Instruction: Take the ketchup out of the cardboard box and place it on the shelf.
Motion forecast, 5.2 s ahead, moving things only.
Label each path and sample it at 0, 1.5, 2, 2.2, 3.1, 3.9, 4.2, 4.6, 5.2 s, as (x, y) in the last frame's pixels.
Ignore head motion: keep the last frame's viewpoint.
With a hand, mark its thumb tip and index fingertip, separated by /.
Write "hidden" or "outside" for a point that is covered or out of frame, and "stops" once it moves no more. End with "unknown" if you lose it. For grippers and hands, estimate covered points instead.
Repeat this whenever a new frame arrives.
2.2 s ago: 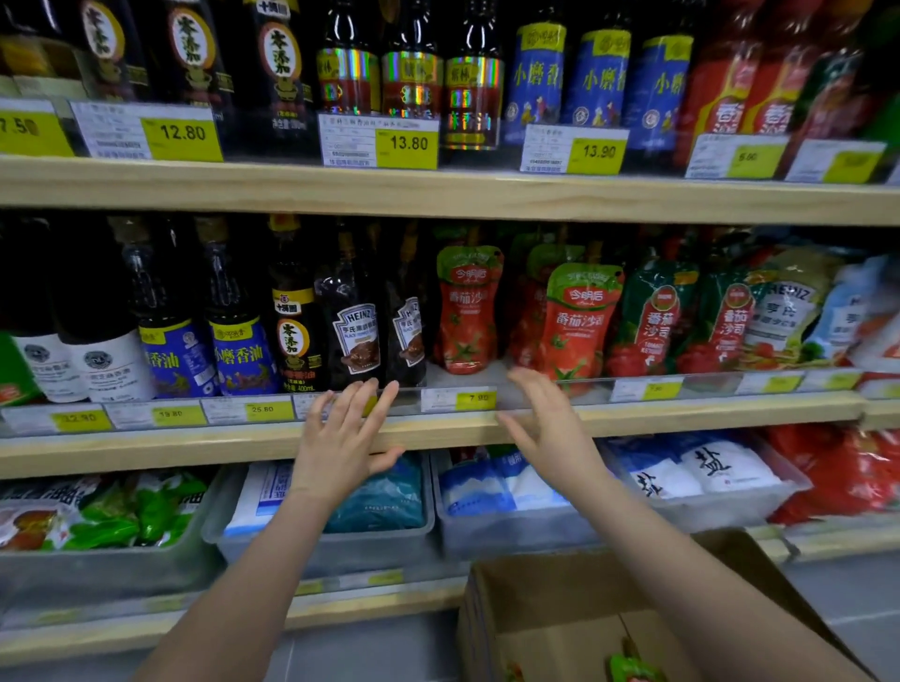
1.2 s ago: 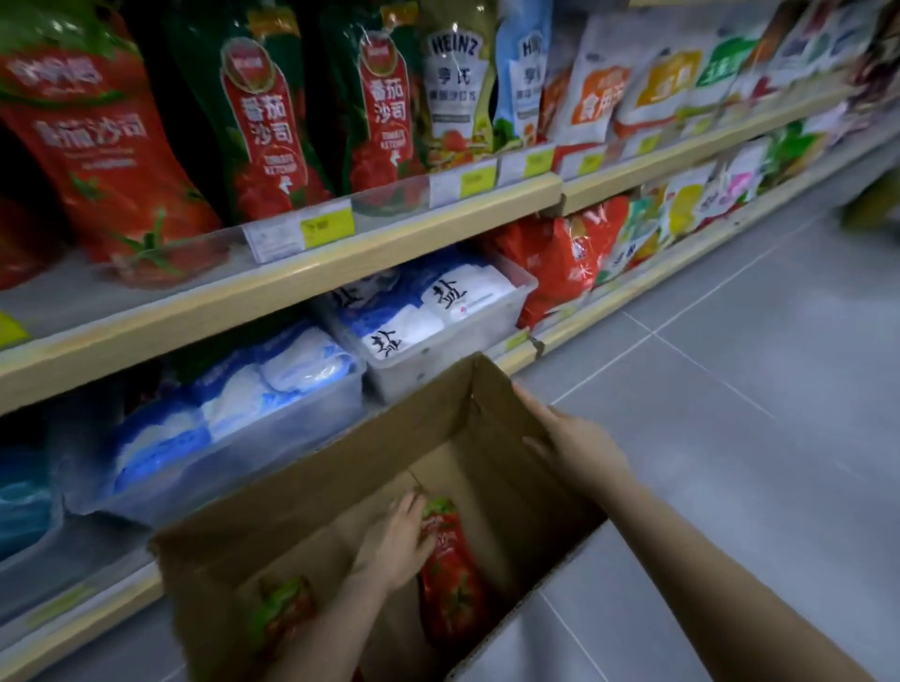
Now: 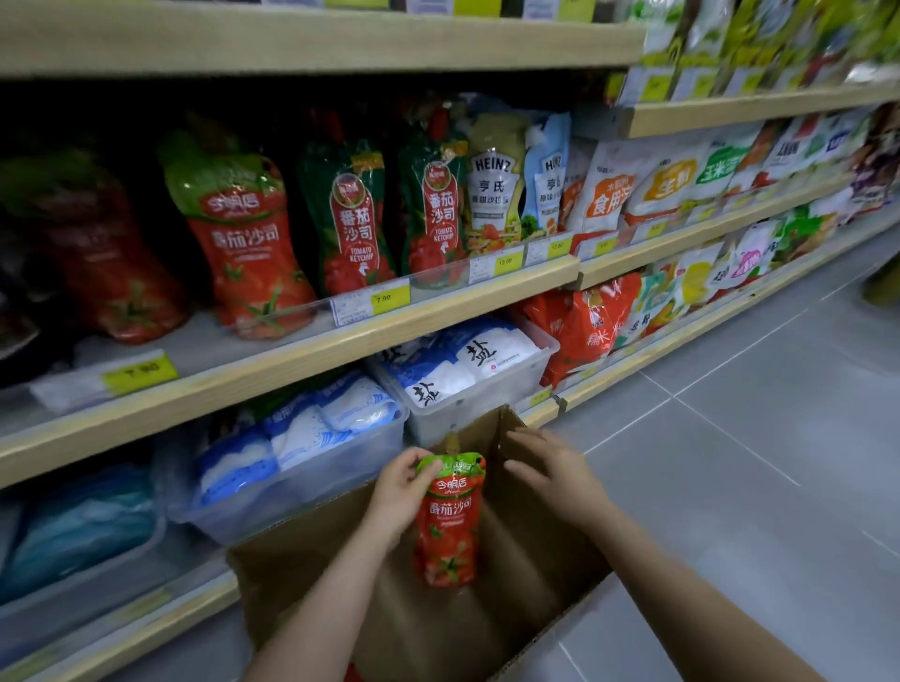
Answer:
red ketchup pouch with green top: (449, 519) (189, 305) (127, 260) (154, 266) (177, 247) (148, 250) stops
left hand: (441, 459)/(443, 463) (5, 489)/outside outside (6, 475)/outside (10, 470)/outside outside (144, 466)/(110, 418) (260, 596)/(269, 520) (262, 579)/(264, 521)
right hand: (506, 459)/(506, 426) (124, 319)/(148, 269) (46, 278)/(72, 229) (72, 281)/(115, 236) (113, 296)/(160, 252) (144, 374)/(152, 310) (370, 441)/(368, 390) (356, 525)/(351, 490) (326, 623)/(326, 601)

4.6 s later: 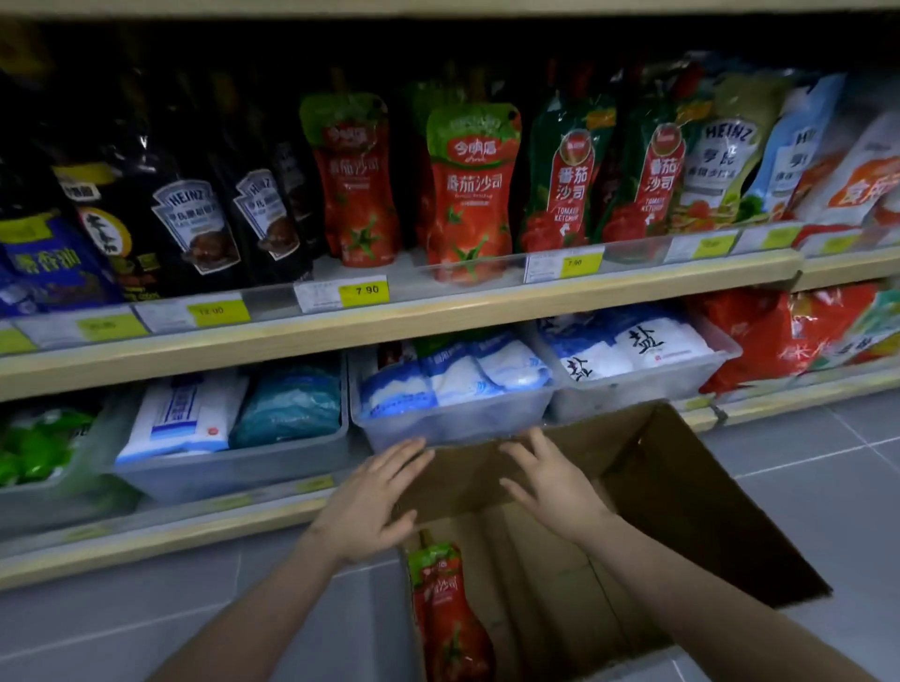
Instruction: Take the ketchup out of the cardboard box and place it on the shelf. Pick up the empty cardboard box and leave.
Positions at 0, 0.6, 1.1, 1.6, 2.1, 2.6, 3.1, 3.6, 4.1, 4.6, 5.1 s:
red ketchup pouch with green top: (449, 616) (449, 616) (457, 598) (472, 502) (450, 431) (419, 376) (336, 156) (345, 198) (348, 201) (357, 202) (357, 202)
left hand: (416, 508)/(430, 447) (422, 494)/(423, 447) (418, 502)/(425, 445) (470, 516)/(439, 447) (486, 487)/(459, 431) (444, 440)/(419, 388) (292, 345)/(265, 283) (303, 348)/(270, 281) (289, 334)/(266, 282) (426, 343)/(424, 312) (500, 453)/(490, 405)
right hand: (503, 475)/(501, 442) (446, 553)/(445, 535) (477, 540)/(482, 542) (491, 425)/(502, 427) (440, 325)/(450, 336) (417, 384)/(425, 355) (345, 184)/(356, 147) (343, 212)/(354, 196) (358, 238)/(389, 202) (515, 313)/(522, 277) (700, 408)/(695, 362)

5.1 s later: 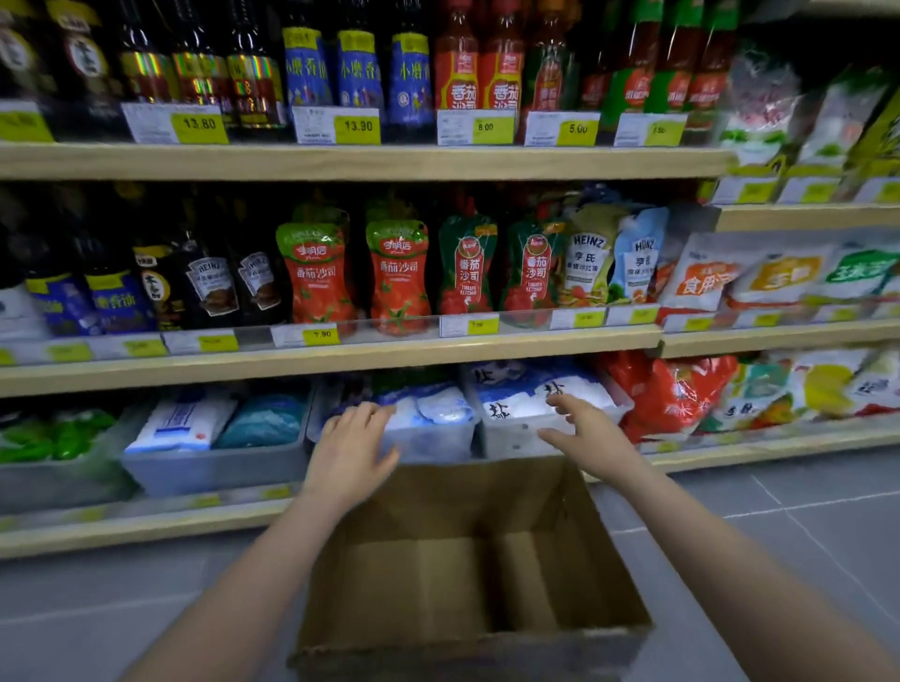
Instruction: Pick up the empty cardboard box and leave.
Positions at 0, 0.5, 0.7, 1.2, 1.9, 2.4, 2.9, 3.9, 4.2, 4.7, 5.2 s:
open brown cardboard box: (471, 570) (465, 575) (463, 577) (486, 532) (464, 412) hidden hidden outside hidden outside outside
left hand: (394, 452)/(391, 417) (341, 608)/(318, 548) (323, 606)/(322, 537) (221, 483)/(251, 390) unknown
right hand: (537, 427)/(545, 397) (597, 572)/(609, 511) (603, 580)/(600, 518) (736, 426)/(701, 363) unknown

